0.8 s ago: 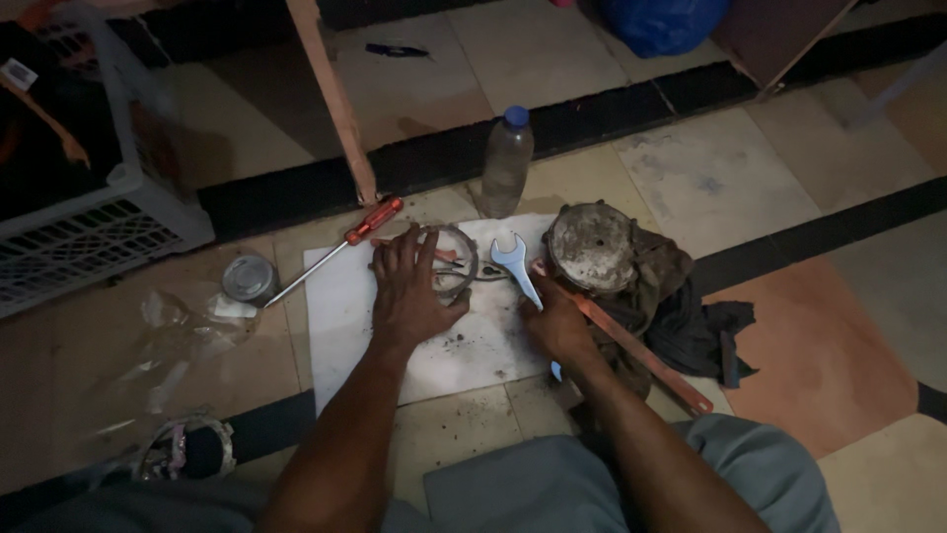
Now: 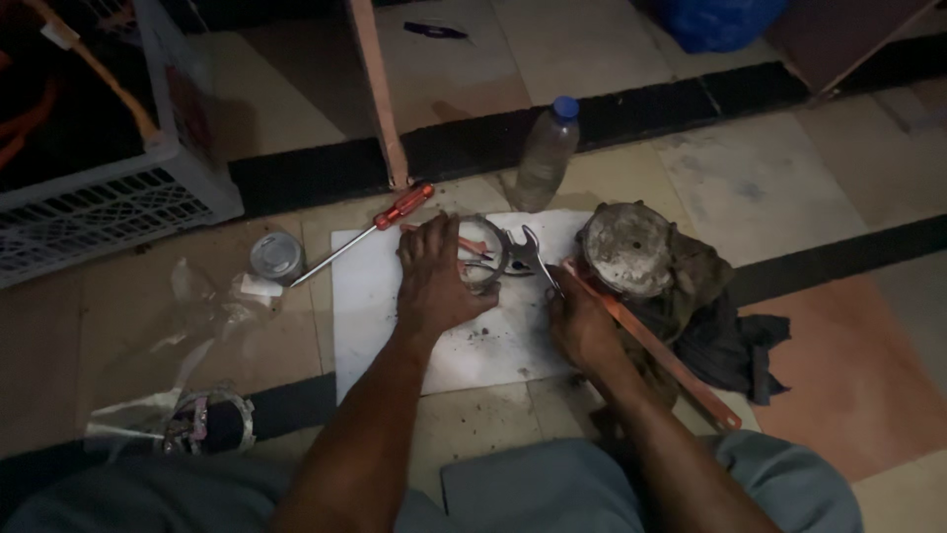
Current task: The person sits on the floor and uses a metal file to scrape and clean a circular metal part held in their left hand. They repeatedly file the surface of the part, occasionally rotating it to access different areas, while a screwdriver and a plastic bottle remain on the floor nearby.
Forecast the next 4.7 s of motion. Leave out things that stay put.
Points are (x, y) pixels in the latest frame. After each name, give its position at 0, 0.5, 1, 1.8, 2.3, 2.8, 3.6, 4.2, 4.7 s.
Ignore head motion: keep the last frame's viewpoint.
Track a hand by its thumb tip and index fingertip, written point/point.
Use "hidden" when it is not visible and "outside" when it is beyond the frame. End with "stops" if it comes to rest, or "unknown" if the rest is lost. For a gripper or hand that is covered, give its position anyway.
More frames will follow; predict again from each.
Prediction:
silver open-end wrench: (549, 283) (555, 275) (552, 278) (575, 265) (542, 280) (578, 240) (541, 281) (538, 276) (570, 239)
right hand: (561, 303)/(554, 274) (558, 289)/(552, 263) (554, 289)/(547, 273) (566, 274)/(570, 251) (556, 286)/(546, 251) (576, 271)/(580, 234) (553, 292)/(545, 259) (550, 280)/(542, 249) (569, 266)/(573, 232)

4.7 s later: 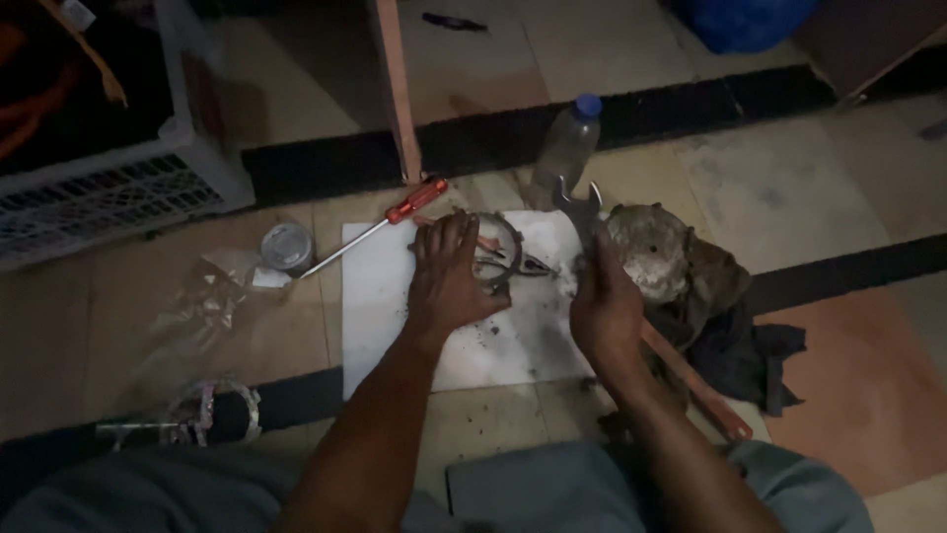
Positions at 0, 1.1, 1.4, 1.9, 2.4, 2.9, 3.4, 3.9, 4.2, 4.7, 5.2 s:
silver open-end wrench: (590, 246) (548, 280) (552, 284) (588, 251) (570, 253) (554, 284) (589, 258) (577, 285) (573, 287) (583, 260) (595, 252)
right hand: (588, 274)/(594, 239) (566, 297)/(553, 258) (559, 298)/(553, 257) (582, 281)/(581, 256) (573, 273)/(569, 245) (569, 298)/(562, 267) (585, 279)/(598, 251) (586, 309)/(582, 270) (573, 301)/(575, 261) (591, 290)/(593, 255) (591, 282)/(595, 239)

